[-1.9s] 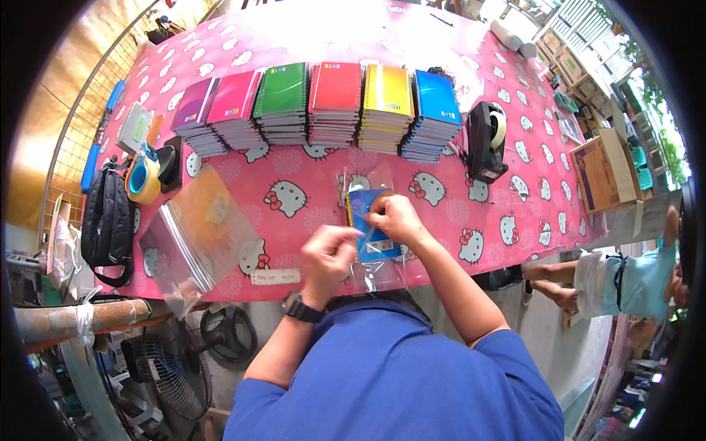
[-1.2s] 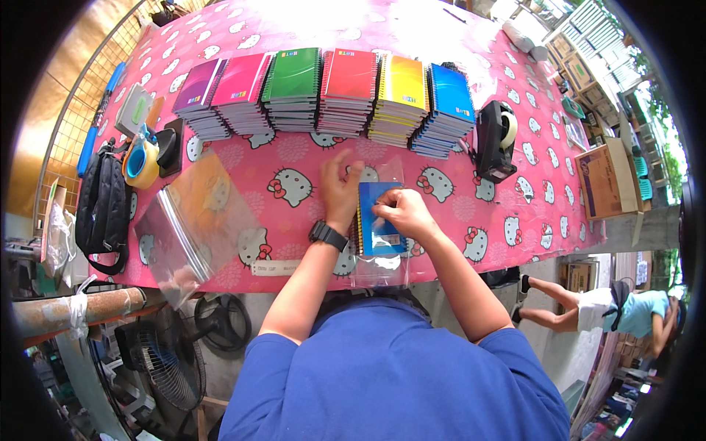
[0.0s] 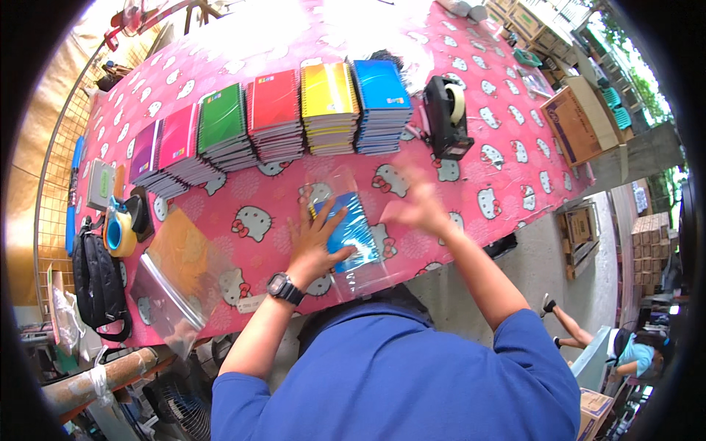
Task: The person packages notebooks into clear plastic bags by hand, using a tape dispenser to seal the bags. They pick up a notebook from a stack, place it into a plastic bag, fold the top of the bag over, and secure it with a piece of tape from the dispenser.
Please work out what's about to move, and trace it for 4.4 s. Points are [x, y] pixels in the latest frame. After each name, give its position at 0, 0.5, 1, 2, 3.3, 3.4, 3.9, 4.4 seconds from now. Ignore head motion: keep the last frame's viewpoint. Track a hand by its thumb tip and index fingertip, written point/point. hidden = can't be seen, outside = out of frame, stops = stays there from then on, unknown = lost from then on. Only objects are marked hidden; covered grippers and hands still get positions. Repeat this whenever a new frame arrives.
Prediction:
notebook bundle in clear plastic bag: [347, 232] [371, 227] [362, 222] [341, 227] [338, 217] stops
left hand: [353, 252]/[345, 209] [373, 245]/[367, 198] [371, 242]/[362, 197] [318, 247]/[311, 214] [324, 271]/[345, 235] [327, 274]/[345, 236] [325, 280]/[353, 237] [341, 249]/[338, 232]
right hand: [384, 214]/[398, 160] [497, 130]/[490, 121] [411, 163]/[400, 156] [367, 251]/[368, 200] [454, 122]/[459, 134] [455, 123]/[460, 130] [350, 214]/[358, 211] [345, 261]/[346, 245]

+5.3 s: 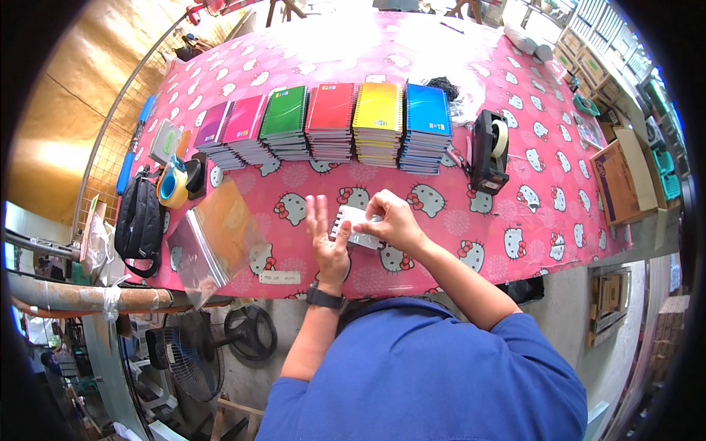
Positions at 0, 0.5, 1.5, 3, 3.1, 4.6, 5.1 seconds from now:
notebook bundle in clear plastic bag: [356, 227] [359, 230] [365, 227] [438, 235] [438, 235] [426, 225] [426, 226]
left hand: [349, 223]/[339, 205] [384, 264]/[364, 228] [384, 265]/[372, 230] [423, 201]/[417, 154] [417, 197]/[400, 145] [388, 255]/[411, 234] [389, 262]/[418, 234]
right hand: [357, 226]/[370, 214] [510, 156]/[514, 157] [435, 202]/[442, 214] [467, 201]/[466, 196] [479, 202]/[476, 196] [459, 260]/[432, 237] [463, 267]/[429, 248]

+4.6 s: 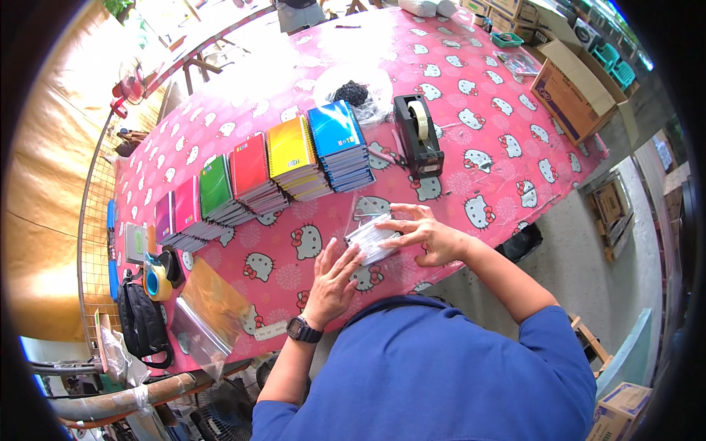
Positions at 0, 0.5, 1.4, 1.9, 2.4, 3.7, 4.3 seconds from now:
left hand: [351, 279]/[361, 252] [356, 284]/[369, 250] [371, 278]/[385, 244] [374, 286]/[389, 247] [384, 248]/[355, 212] [361, 252]/[349, 204] [366, 227]/[361, 206]
right hand: [422, 256]/[382, 248] [429, 261]/[384, 258] [435, 172]/[435, 173] [378, 240]/[393, 215] [399, 215]/[395, 201] [394, 230]/[387, 213] [395, 231]/[393, 220]

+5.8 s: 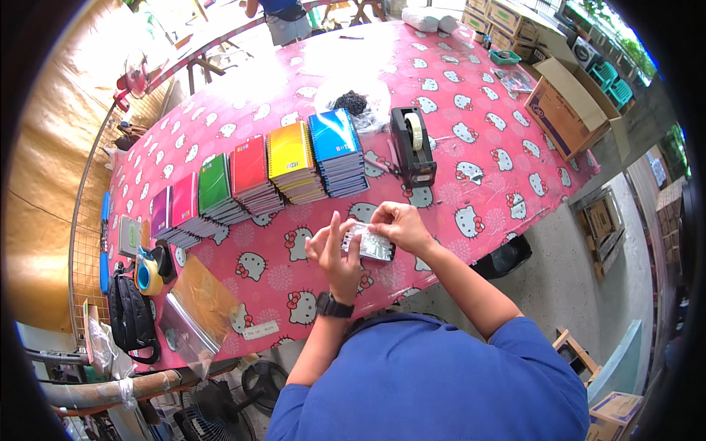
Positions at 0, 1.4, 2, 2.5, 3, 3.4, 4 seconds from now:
notebook bundle in clear plastic bag: [370, 243] [371, 242] [433, 240] [524, 143] stops
pile of clear plastic bags: [199, 312] [199, 312] [199, 312] [199, 312] [197, 323] [200, 321] [206, 342]
single clear plastic bag: hidden hidden hidden hidden [182, 331] [183, 329] [236, 243]
left hand: [360, 238]/[345, 218] [383, 272]/[383, 230] [424, 235]/[397, 190] [321, 284]/[303, 268] [207, 347]/[197, 338] [195, 363]/[202, 364] [167, 347]/[158, 348]
right hand: [369, 229]/[374, 224] [367, 232]/[376, 215] [437, 255]/[434, 224] [434, 195]/[432, 190] [231, 355]/[219, 350] [221, 358]/[221, 354] [373, 192]/[368, 187]

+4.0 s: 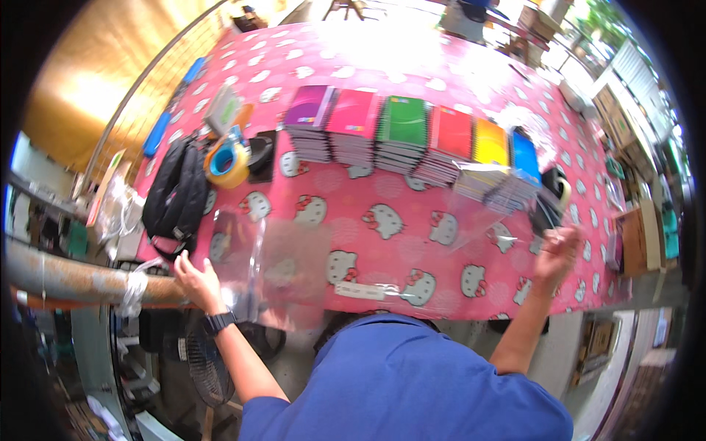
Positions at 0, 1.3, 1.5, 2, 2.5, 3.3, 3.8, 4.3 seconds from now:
single clear plastic bag: [496, 212] [434, 276] stops
purple spiral notebooks: [310, 107] [310, 107] [310, 107] [301, 102] [286, 210] [382, 238] [387, 266] [407, 263]
pink spiral notebooks: [354, 112] [354, 112] [354, 112] [354, 112] [354, 112] [406, 241] [406, 252] [397, 249]
left hand: [212, 253]/[198, 248] [372, 255]/[361, 221] [308, 251]/[283, 226] [286, 200]/[256, 173] [291, 213]/[285, 189] [378, 218]/[395, 221] [381, 236]/[383, 227] [391, 251]/[388, 230]
right hand: [560, 233]/[558, 228] [373, 173]/[368, 159] [321, 129]/[320, 119] [309, 120]/[311, 119] [300, 190]/[300, 174] [411, 218]/[419, 217] [416, 244]/[426, 219] [396, 151]/[399, 124]

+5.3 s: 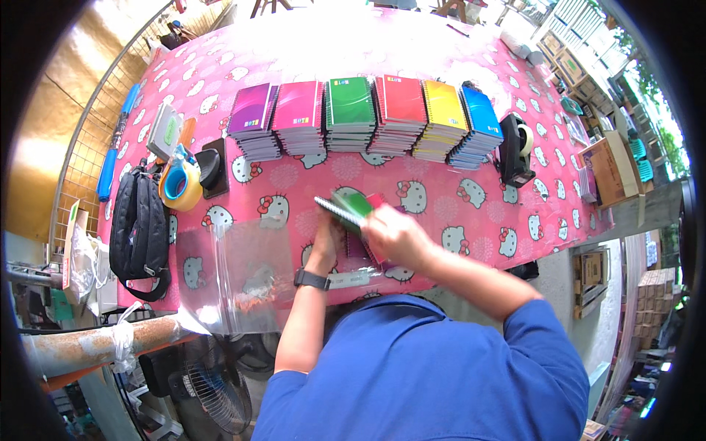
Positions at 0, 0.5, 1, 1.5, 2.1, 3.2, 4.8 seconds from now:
purple spiral notebooks: [359, 248] [372, 230] [380, 232] [369, 242] [371, 241] [369, 245] [414, 232]
pink spiral notebooks: [377, 226] [372, 213] [389, 228] [371, 241] [373, 240] [371, 245] [417, 226]
green spiral notebooks: [347, 211] [378, 239] [388, 227] [373, 241] [378, 242] [387, 252] [419, 219]
red spiral notebooks: [402, 99] [402, 99] [402, 99] [402, 99] [400, 99] [374, 241] [421, 213]
yellow spiral notebooks: [445, 105] [445, 105] [445, 105] [445, 105] [445, 105] [419, 162] [414, 206]
left hand: [316, 207]/[345, 203] [317, 221]/[339, 227] [357, 226]/[337, 204] [360, 228]/[346, 217] [362, 226]/[338, 209] [347, 222]/[342, 218] [413, 241]/[398, 189]
right hand: [365, 232]/[364, 229] [394, 236]/[407, 213] [425, 211]/[414, 209] [380, 237]/[386, 219] [379, 115]/[376, 104] [438, 158]/[434, 148] [419, 242]/[424, 197]

